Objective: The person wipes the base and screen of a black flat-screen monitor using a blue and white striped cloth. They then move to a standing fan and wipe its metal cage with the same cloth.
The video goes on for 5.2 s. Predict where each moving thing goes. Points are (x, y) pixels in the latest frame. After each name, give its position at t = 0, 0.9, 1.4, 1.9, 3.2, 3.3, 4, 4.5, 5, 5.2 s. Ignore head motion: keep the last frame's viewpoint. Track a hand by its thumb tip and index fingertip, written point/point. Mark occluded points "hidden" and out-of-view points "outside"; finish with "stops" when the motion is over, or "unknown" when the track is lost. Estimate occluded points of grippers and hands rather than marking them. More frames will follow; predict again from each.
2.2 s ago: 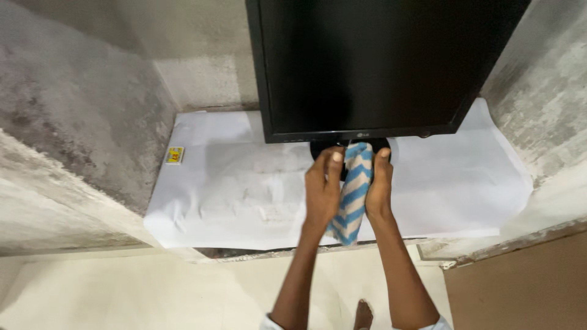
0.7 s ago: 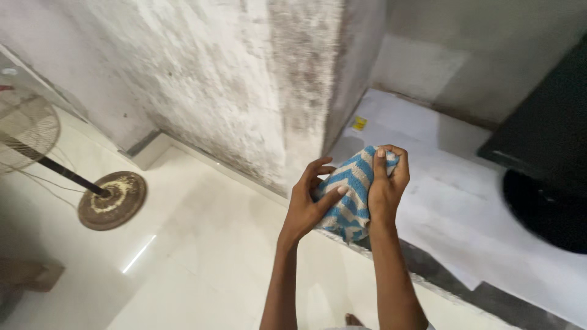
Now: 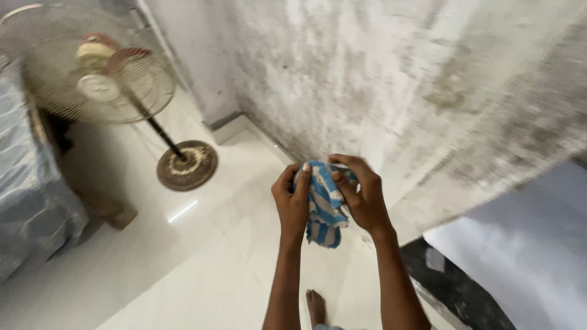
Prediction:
blue and white striped cloth: (324, 202) (226, 147) (208, 99) (223, 59) (202, 100) (201, 99) (212, 90) (221, 94) (210, 86) (203, 84)
standing fan with metal cage: (96, 78) (96, 78) (96, 78) (96, 78) (78, 52) (79, 51) (73, 42) (99, 38) (98, 39) (88, 38)
left hand: (307, 165)/(314, 169) (217, 158)/(210, 147) (195, 116)/(193, 107) (132, 89)/(125, 81) (82, 65)/(94, 72) (81, 68)/(94, 74) (81, 66)/(89, 67) (100, 51)/(109, 53) (90, 61)/(100, 62) (85, 59)/(99, 63)
right hand: (333, 170)/(331, 156) (242, 131)/(233, 119) (226, 84)/(219, 73) (231, 48)/(227, 41) (208, 86)/(218, 81) (207, 84)/(217, 79) (215, 75)/(223, 73) (227, 79)/(234, 79) (213, 72)/(222, 69) (207, 71)/(216, 68)

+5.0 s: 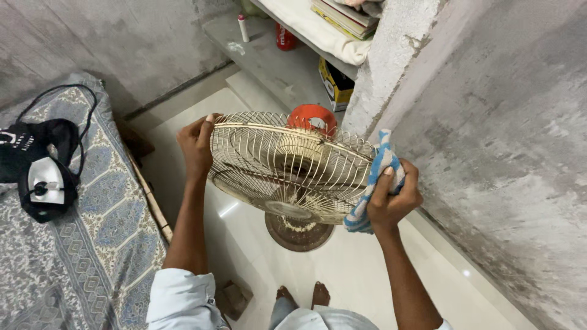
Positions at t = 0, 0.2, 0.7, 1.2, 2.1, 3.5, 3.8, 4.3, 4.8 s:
blue and white striped cloth: (376, 182) (369, 179) (363, 182) (305, 138) (332, 128) (333, 108) (330, 125) (329, 125) (320, 124)
standing fan with metal cage: (293, 169) (279, 163) (249, 150) (251, 137) (281, 140) (281, 116) (280, 124) (281, 126) (285, 134)
left hand: (210, 116)/(217, 112) (202, 111)/(212, 110) (211, 134)/(217, 116) (247, 101)/(254, 86) (287, 61)/(294, 57) (310, 55)/(321, 44) (306, 55)/(315, 43) (304, 54)/(313, 40) (303, 54)/(311, 42)
right hand: (389, 168)/(396, 159) (383, 167)/(389, 159) (379, 172)/(385, 165) (307, 151)/(319, 136) (312, 78)/(332, 57) (313, 80)/(336, 49) (323, 60)/(345, 38) (322, 54)/(342, 30) (319, 66)/(336, 41)

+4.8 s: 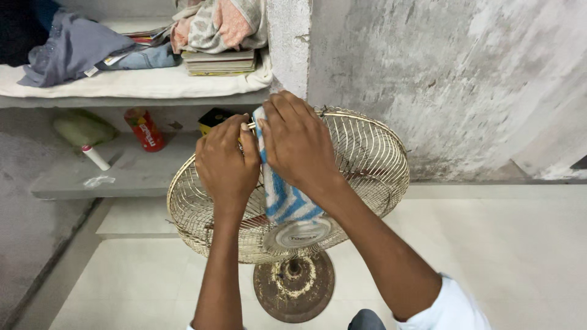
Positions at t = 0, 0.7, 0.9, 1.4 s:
blue and white striped cloth: (290, 174) (283, 164) stops
right hand: (265, 128)/(268, 104) (266, 141)/(263, 109) (266, 151)/(260, 116) (261, 158)/(260, 118)

